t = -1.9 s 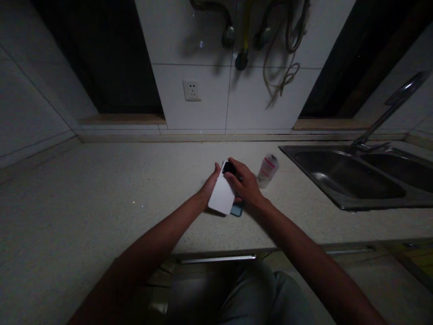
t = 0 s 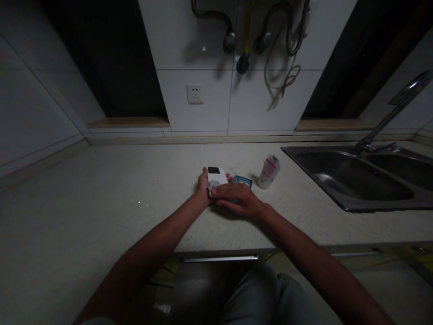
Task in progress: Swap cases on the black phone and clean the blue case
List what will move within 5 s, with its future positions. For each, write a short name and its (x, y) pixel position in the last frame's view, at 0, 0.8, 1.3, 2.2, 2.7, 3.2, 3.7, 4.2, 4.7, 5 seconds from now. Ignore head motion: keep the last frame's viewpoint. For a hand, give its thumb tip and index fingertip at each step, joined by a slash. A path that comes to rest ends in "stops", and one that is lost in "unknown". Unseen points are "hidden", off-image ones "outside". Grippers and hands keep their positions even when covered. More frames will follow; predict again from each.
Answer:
white-backed smartphone with black screen: (217, 181) (214, 180) (214, 180) (215, 181) (215, 178) (214, 172) (218, 171) (225, 184) (228, 192) (233, 194)
blue phone case: (241, 186) (241, 186) (241, 186) (241, 186) (241, 186) (241, 186) (241, 186) (241, 186) (240, 196) (241, 198)
small grey-white wipe: (214, 187) (214, 188) (216, 186) (218, 186) (222, 181) (227, 177) (231, 173) hidden hidden hidden
right hand: (221, 205)/(211, 198) (219, 198)/(219, 195) (221, 194)/(223, 192) (222, 196)/(225, 193) (220, 197)/(218, 185) (225, 188)/(220, 177) (233, 176)/(230, 171) (248, 166)/(251, 179) (244, 186)/(250, 191) (244, 184)/(246, 189)

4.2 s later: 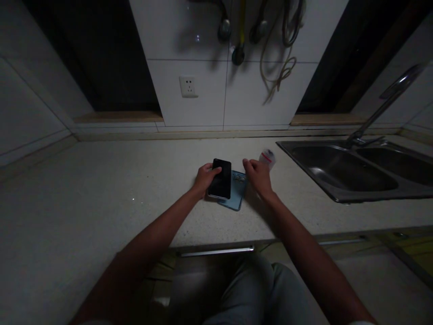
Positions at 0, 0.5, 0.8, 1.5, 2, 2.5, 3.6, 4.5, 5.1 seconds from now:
white-backed smartphone with black screen: (221, 179) (224, 187) (229, 189) (226, 187) (228, 185) (229, 178) (228, 187) (224, 190) (222, 192)
blue phone case: (235, 191) (236, 191) (236, 192) (228, 202) (228, 199) (229, 196) (229, 191) (224, 192) (222, 195)
small grey-white wipe: hidden hidden hidden (245, 190) (247, 195) (248, 193) (246, 194) (238, 174) (237, 179)
left hand: (222, 169)/(219, 167) (225, 173)/(225, 175) (223, 176)/(225, 176) (220, 176)/(215, 168) (219, 173)/(216, 166) (221, 167)/(225, 169) (222, 168)/(222, 175) (216, 170)/(213, 179) (218, 180)/(205, 186)
right hand: (244, 160)/(247, 174) (239, 180)/(245, 186) (239, 179)/(241, 184) (233, 180)/(235, 186) (228, 189)/(238, 195) (233, 184)/(237, 190) (231, 181)/(236, 189) (240, 175)/(239, 167) (241, 178)/(240, 169)

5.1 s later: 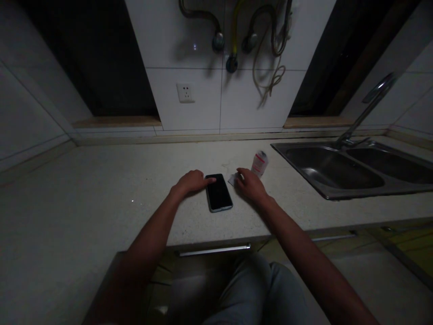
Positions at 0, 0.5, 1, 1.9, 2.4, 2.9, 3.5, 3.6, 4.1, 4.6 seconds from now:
white-backed smartphone with black screen: (219, 192) (218, 192) (217, 191) (218, 191) (218, 191) (218, 191) (218, 191) (218, 190) (215, 187) (211, 181)
blue phone case: (219, 195) (218, 195) (217, 193) (218, 193) (218, 193) (218, 193) (218, 193) (218, 192) (215, 189) (211, 183)
translucent bottle with pink label: (259, 164) (259, 164) (259, 166) (256, 164) (242, 169) (252, 167) (264, 164) stops
clear plastic bottle cap: hidden hidden (254, 179) (241, 171) (230, 179) (243, 177) (258, 176) stops
left hand: (214, 181)/(202, 187) (214, 207)/(201, 201) (210, 204)/(201, 196) (224, 176)/(220, 175) (232, 184)/(227, 174) (213, 173)/(205, 169) (228, 188)/(210, 168) (228, 189)/(211, 168) (225, 186)/(210, 179) (221, 177)/(208, 171)
right hand: (237, 179)/(236, 170) (235, 177)/(234, 171) (266, 164)/(268, 160) (254, 160)/(253, 162) (242, 167)/(242, 167) unknown

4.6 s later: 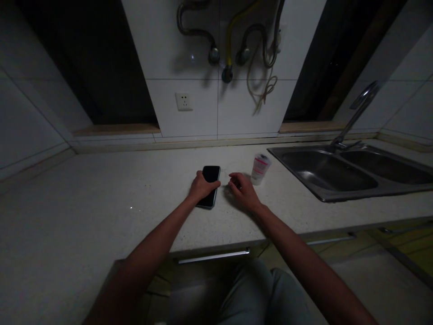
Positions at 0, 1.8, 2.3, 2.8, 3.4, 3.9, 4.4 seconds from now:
white-backed smartphone with black screen: (209, 186) (212, 183) (211, 184) (212, 185) (213, 185) (215, 181) (217, 177)
blue phone case: (209, 188) (212, 184) (211, 186) (212, 187) (213, 187) (216, 183) (222, 176)
left hand: (219, 182)/(206, 176) (205, 172)/(205, 175) unknown
right hand: (230, 183)/(228, 177) (224, 185)/(220, 189) (223, 184)/(224, 191) (224, 181)/(225, 193) (225, 184)/(225, 194) (226, 182)/(225, 190) (226, 187)/(223, 187)

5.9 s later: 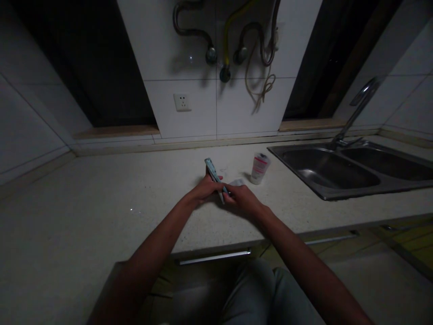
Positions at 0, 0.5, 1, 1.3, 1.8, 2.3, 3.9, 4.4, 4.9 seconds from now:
white-backed smartphone with black screen: (214, 181) (213, 183) (201, 180) (201, 180) (197, 183) (199, 184) (198, 190) stops
blue phone case: (216, 179) (230, 171) (232, 178) (228, 184) (225, 189) (226, 190) (222, 193) stops
translucent bottle with pink label: (260, 167) (260, 167) (260, 167) (260, 167) (260, 167) (260, 167) (259, 167) (248, 171) (242, 174)
clear plastic bottle cap: (255, 179) (255, 179) (255, 179) (255, 179) (255, 179) (255, 179) hidden (232, 180) (226, 183)
left hand: (223, 189)/(218, 172) (209, 190)/(216, 177) (207, 170)/(208, 172) (213, 178)/(199, 168) (208, 183)/(190, 169) (206, 183)/(193, 175) (225, 186)/(227, 181) (230, 184)/(226, 175) (232, 180)/(230, 182)
right hand: (224, 196)/(219, 192) (237, 180)/(233, 181) (239, 176)/(235, 180) (234, 180)/(230, 182) (233, 188)/(232, 186) (231, 193)/(230, 185) (254, 175)/(259, 169) (247, 175)/(247, 172) (244, 177)/(240, 177)

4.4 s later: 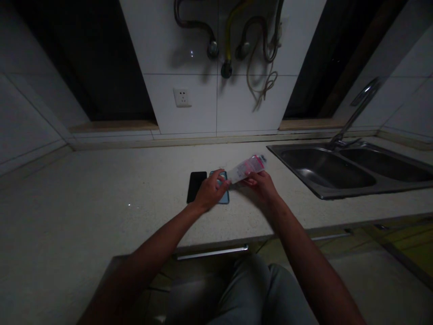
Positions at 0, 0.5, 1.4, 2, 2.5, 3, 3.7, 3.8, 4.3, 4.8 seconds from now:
small grey-white wipe: (238, 182) (238, 182) (238, 182) (238, 182) (238, 182) (239, 182) (230, 182) (228, 180) (225, 180) (221, 181)
translucent bottle with pink label: (247, 168) (241, 172) (240, 175) (243, 169) (257, 167) (260, 169) stops
clear plastic bottle cap: (231, 177) (225, 180) (226, 183) (225, 180) (243, 174) stops
left hand: (229, 181)/(225, 172) (230, 177)/(229, 179) (230, 181)/(228, 183) (226, 177)/(230, 177) (231, 188)/(233, 183) (235, 183)/(237, 186) (226, 177)/(226, 181) (225, 176)/(224, 182) (230, 176)/(229, 180) (224, 166)/(225, 172)
right hand: (246, 173)/(246, 170) (242, 175)/(239, 174) (243, 172)/(242, 174) (251, 167)/(249, 164) (266, 165)/(262, 164) stops

